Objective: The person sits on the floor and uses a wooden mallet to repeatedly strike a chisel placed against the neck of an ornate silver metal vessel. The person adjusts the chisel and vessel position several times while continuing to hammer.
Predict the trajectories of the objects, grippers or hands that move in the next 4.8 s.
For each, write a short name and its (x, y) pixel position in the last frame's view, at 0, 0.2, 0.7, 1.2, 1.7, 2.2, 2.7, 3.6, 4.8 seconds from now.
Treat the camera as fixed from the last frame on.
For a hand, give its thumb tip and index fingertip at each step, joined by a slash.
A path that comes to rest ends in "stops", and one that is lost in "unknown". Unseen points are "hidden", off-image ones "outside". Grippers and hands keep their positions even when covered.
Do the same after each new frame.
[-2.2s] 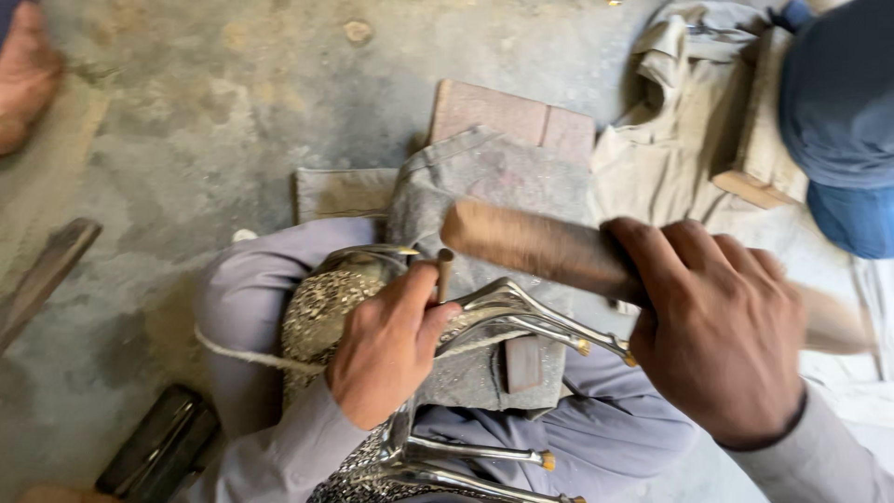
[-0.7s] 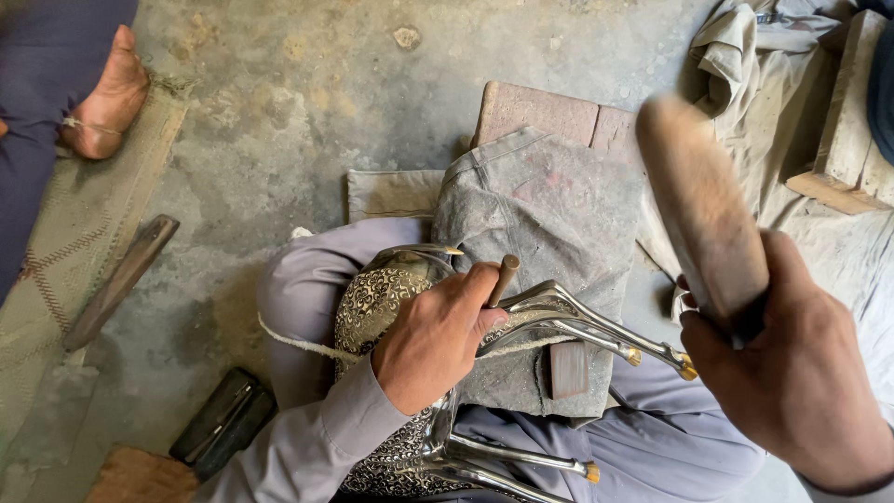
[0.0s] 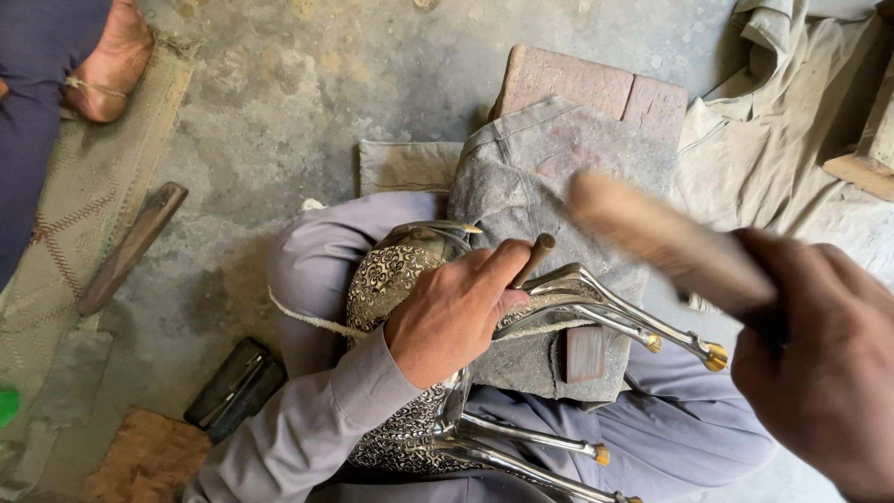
wooden mallet stick: (705, 268) (718, 269) (744, 225) (737, 368) (763, 371) (747, 375) (770, 367) (752, 377) (790, 390)
small metal chisel: (531, 264) (532, 258) (521, 245) (517, 238) (608, 292) (614, 293) (621, 293) (625, 296) (642, 305)
left hand: (526, 298)/(525, 258) (524, 294)/(521, 255) (518, 281)/(508, 247) (527, 274)/(511, 237) (590, 326)/(602, 283) (590, 326)/(599, 290) (597, 325)/(611, 287) (597, 321)/(620, 290) (613, 330)/(641, 293)
right hand: (747, 310)/(748, 236) (744, 324)/(748, 243) (728, 293)/(759, 215) (756, 411)/(778, 318) (747, 412)/(793, 366) (747, 407)/(794, 337) (743, 400)/(786, 343) (744, 408)/(794, 344) (749, 414)/(789, 374)

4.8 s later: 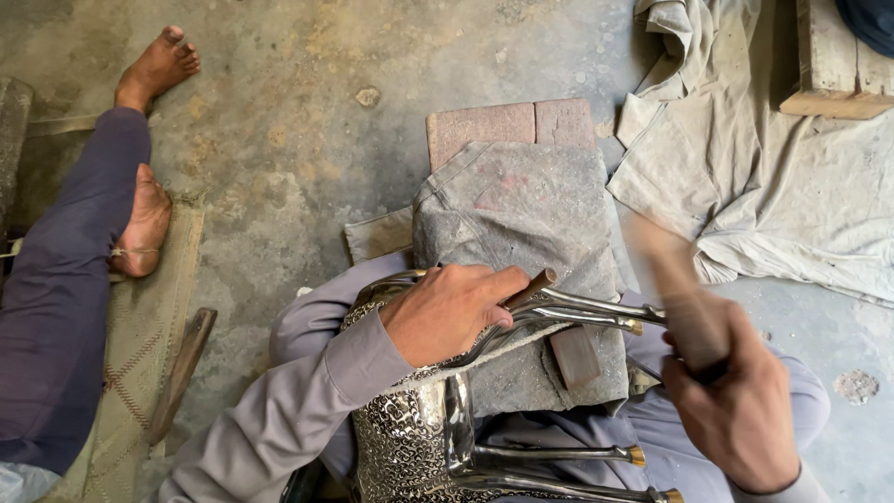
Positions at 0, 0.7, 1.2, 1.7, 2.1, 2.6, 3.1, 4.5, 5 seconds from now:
wooden mallet stick: (696, 328) (697, 336) (697, 360) (657, 365) (698, 348) (639, 326) (657, 347) (645, 338) (649, 336)
small metal chisel: (528, 292) (537, 299) (544, 305) (546, 310) (491, 296) (494, 290) (500, 291) (498, 307) (494, 317)
left hand: (512, 320)/(523, 283) (511, 317)/(530, 291) (510, 326)/(539, 297) (508, 318)/(545, 297) (486, 325)/(486, 292) (491, 321)/(493, 283) (495, 320)/(495, 290) (491, 332)/(500, 298) (486, 341)/(497, 306)
right hand: (670, 362)/(691, 315) (669, 364)/(693, 321) (652, 376)/(683, 336) (655, 380)/(684, 346) (665, 362)/(696, 331) (638, 345)/(662, 294) (661, 365)/(681, 309) (656, 357)/(661, 306) (650, 373)/(664, 317)

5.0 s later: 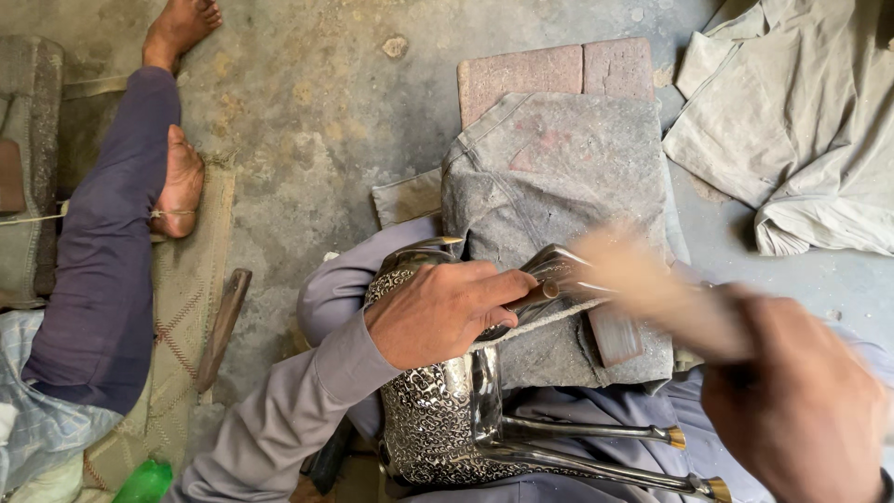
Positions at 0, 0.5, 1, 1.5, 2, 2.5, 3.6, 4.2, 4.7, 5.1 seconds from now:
wooden mallet stick: (712, 324) (768, 320) (571, 294) (564, 275) (581, 262) (600, 300) outside outside (708, 403) (746, 368)
small metal chisel: (528, 298) (305, 308) (308, 460) (309, 399) (306, 369) outside hidden (357, 412) (383, 404) (448, 407)
ornate silver deer-shaped vessel: (433, 370) (433, 370) (428, 383) (433, 362) (431, 328) (427, 302) (612, 164) (512, 329) (510, 387) (548, 398)
white rope: (478, 344) (478, 344) (478, 344) (450, 303) (459, 281) (515, 415) (647, 306) stops
left hand: (518, 324)/(531, 285) (338, 324)/(329, 318) (319, 463)/(303, 444) (323, 406)/(311, 393) (329, 380)/(324, 365) outside/(465, 482) outside/(268, 488) (374, 410)/(346, 395) (395, 404)/(378, 377) (449, 407)/(443, 371)
right hand: (710, 366)/(734, 304) (705, 370)/(785, 354) (550, 343)/(584, 306) (525, 306)/(578, 277) (535, 295)/(584, 271) (555, 321)/(598, 308) outside outside (648, 419)/(671, 401) (706, 374)/(732, 388)

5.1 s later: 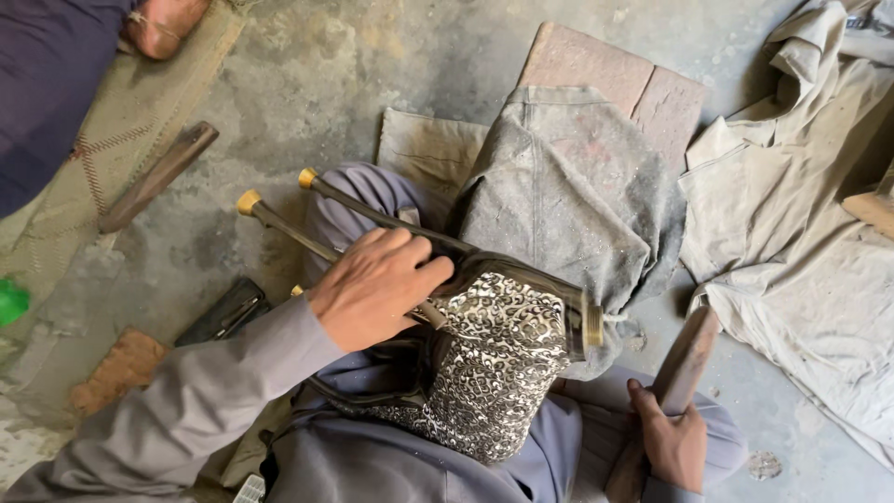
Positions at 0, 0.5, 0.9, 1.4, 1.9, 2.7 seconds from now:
wooden mallet stick: (670, 391) (670, 391) (686, 386) (862, 346) (852, 322) hidden
small metal chisel: (426, 313) (509, 292) (613, 184) (646, 212) (663, 231) (631, 321)
left hand: (424, 316)/(439, 276) (492, 308)/(492, 280) (623, 235)/(613, 195) (635, 252)/(656, 223) (635, 268)/(672, 232) (613, 299)/(660, 330)
right hand: (637, 385)/(650, 405) (637, 385)/(641, 404) (641, 396)/(664, 385) (768, 376)/(833, 365) (796, 361)/(839, 355) (788, 401)/(826, 409)

